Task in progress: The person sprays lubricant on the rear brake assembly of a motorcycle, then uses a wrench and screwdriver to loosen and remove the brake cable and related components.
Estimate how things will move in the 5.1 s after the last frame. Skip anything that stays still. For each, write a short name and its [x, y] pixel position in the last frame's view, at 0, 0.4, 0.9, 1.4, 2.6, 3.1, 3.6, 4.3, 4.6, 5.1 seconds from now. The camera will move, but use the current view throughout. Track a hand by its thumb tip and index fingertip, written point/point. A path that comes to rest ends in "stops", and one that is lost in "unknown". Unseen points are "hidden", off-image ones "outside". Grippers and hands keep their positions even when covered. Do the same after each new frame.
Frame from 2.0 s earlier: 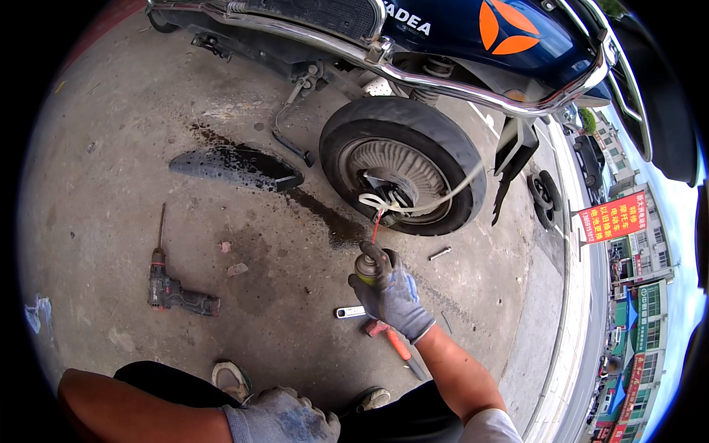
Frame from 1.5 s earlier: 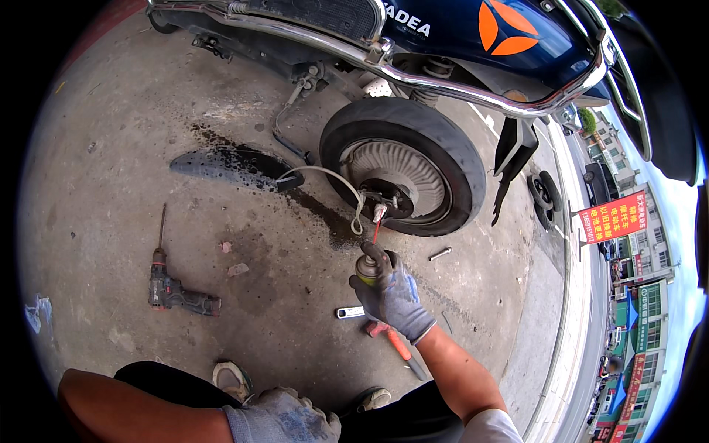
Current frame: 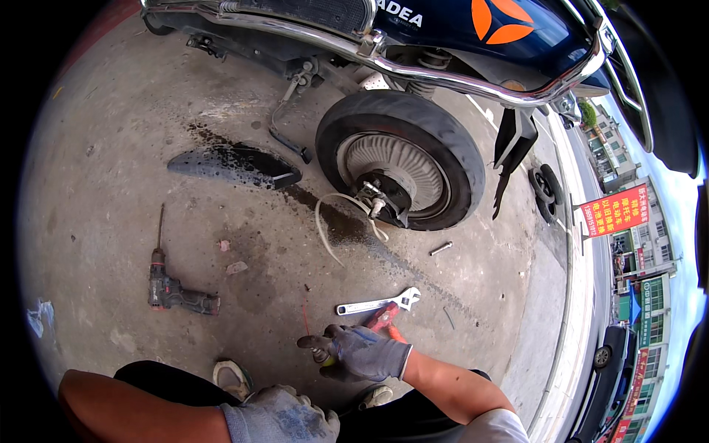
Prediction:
green spray can with red straw: [325, 354] [327, 347] [327, 338] [329, 337] [329, 338] [328, 336] [329, 335] [360, 276] [365, 268] [365, 264]
right hand: [327, 366]/[318, 342] [332, 361]/[323, 335] [328, 355]/[309, 320] [330, 353]/[312, 319] [326, 355]/[308, 317] [330, 353]/[311, 318] [330, 352]/[311, 317] [343, 293]/[356, 251] [353, 282]/[365, 243] [352, 278]/[364, 239]

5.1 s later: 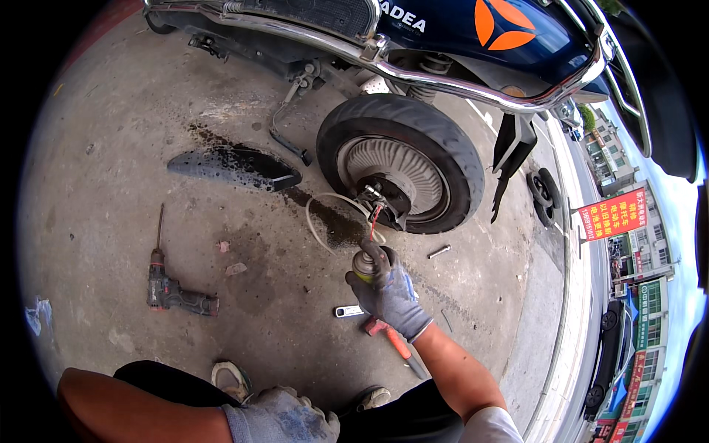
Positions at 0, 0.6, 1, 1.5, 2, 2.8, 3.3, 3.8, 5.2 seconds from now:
green spray can with red straw: [366, 267] [366, 269] [366, 269] [367, 270] [364, 270] [366, 269] [365, 269] [366, 269] [340, 361]
right hand: [352, 280]/[364, 242] [354, 281]/[364, 245] [353, 281]/[365, 245] [354, 281]/[367, 243] [357, 280]/[370, 243] [358, 279]/[372, 242] [358, 279]/[371, 243] [358, 279]/[372, 243] [350, 370]/[324, 349]

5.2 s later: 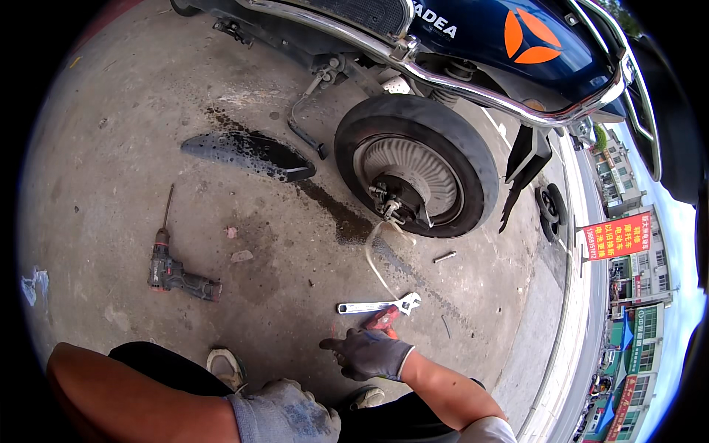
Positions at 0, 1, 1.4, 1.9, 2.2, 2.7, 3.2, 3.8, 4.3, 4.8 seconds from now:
green spray can with red straw: [341, 357] [339, 353] [338, 350] [337, 348] [338, 348] [311, 300] [236, 215] [243, 225] stops
long white zip tie: [370, 240] [370, 240] [370, 240] [370, 240] [370, 240] [370, 240] [370, 240] [370, 240] [370, 240] [429, 244]
black drum brake assembly: [398, 199] [398, 199] [398, 199] [398, 199] [398, 199] [398, 199] [398, 199] [398, 199] [393, 202] [388, 189]
left hand: outside/[299, 432] [308, 442]/[301, 431] [307, 442]/[301, 431] outside/[301, 432] outside/[302, 433] outside/[304, 433] [254, 437]/[271, 424] [297, 425]/[287, 408] [421, 173]/[394, 155] [372, 155]/[368, 159]
right hand: [349, 367]/[325, 344] [345, 362]/[322, 337] [342, 360]/[320, 330] [341, 363]/[320, 329] [341, 361]/[321, 327] [303, 322]/[308, 273] [228, 234]/[244, 195] [407, 315]/[417, 304] [379, 221]/[369, 216] [410, 222]/[408, 215]

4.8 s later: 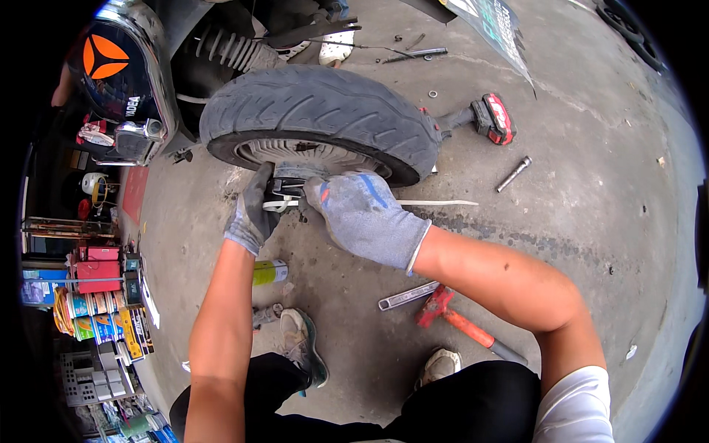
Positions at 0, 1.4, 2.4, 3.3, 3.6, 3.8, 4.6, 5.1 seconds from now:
long white zip tie: [404, 203] [322, 304] [267, 301] [254, 259] [254, 254] [251, 259] [260, 270] [254, 257]
black drum brake assembly: [291, 189] [290, 191] [304, 188] stops
left hand: [267, 170]/[287, 165] [290, 214]/[302, 211] [282, 208]/[287, 198] [283, 200]/[287, 198] stops
right hand: [329, 207]/[322, 200] [322, 218]/[329, 206] [322, 209]/[327, 203] [307, 207]/[317, 205] [315, 206]/[323, 205] [310, 210]/[318, 202] stops

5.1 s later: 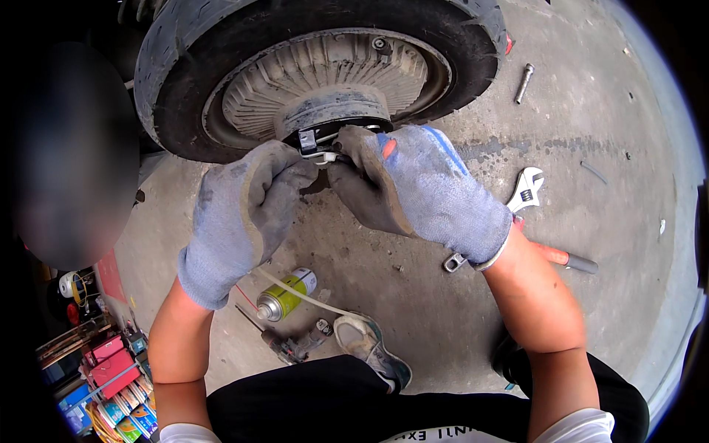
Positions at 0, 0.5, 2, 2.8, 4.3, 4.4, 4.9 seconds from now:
long white zip tie: [277, 281] [282, 281] [310, 314] [408, 342] [560, 232] [533, 295] [545, 236]
scooter wheel with hub motor: [321, 72] [321, 72] [321, 72] [313, 121] [309, 70] stops
black drum brake assembly: [330, 138] [338, 133] [321, 156] [345, 165] [392, 92] [367, 116] [360, 114]
left hand: [294, 175]/[302, 168] [295, 163]/[298, 160] [301, 192]/[295, 205] [385, 184]/[369, 178] [437, 123]/[423, 102] [404, 142]/[395, 126] [426, 155]/[399, 131]
right hand: [345, 177]/[360, 160] [339, 171]/[357, 158] [479, 3]/outside [448, 123]/[423, 88] [437, 125]/[436, 121] [427, 133]/[425, 123] [417, 150]/[416, 151]

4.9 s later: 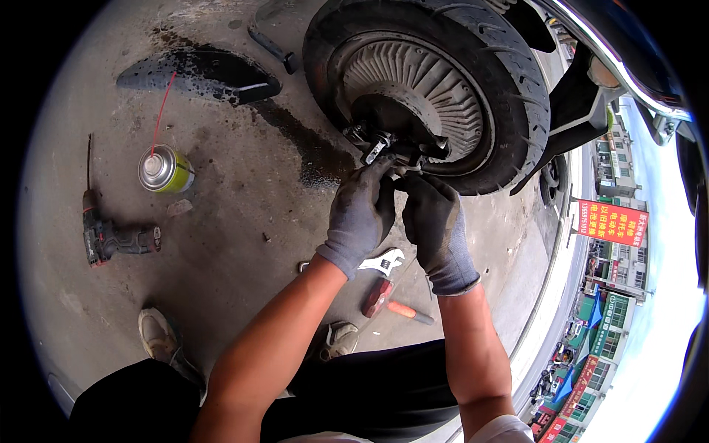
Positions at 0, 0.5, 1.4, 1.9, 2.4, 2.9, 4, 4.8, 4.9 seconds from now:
long white zip tie: [428, 282] [409, 308] [434, 315] [432, 319] [409, 304] [379, 249] [258, 213] stops
black drum brake assembly: [393, 133] [400, 122] [401, 121] [398, 120] [395, 125] [392, 131] [373, 125] stops
left hand: [385, 188]/[390, 162] [393, 172]/[400, 157] [402, 172]/[401, 155] [413, 174]/[414, 156] [405, 177]/[408, 158] [341, 186]/[344, 166] [343, 71]/[353, 75] [339, 83]/[344, 95] [337, 87]/[333, 93]
right hand: [408, 185]/[399, 183] [437, 172]/[429, 179] [444, 149]/[430, 162] [443, 153]/[433, 161] [440, 170]/[425, 179] [421, 180]/[430, 149] [370, 211]/[388, 168] [362, 209]/[368, 183] [353, 231]/[358, 209]

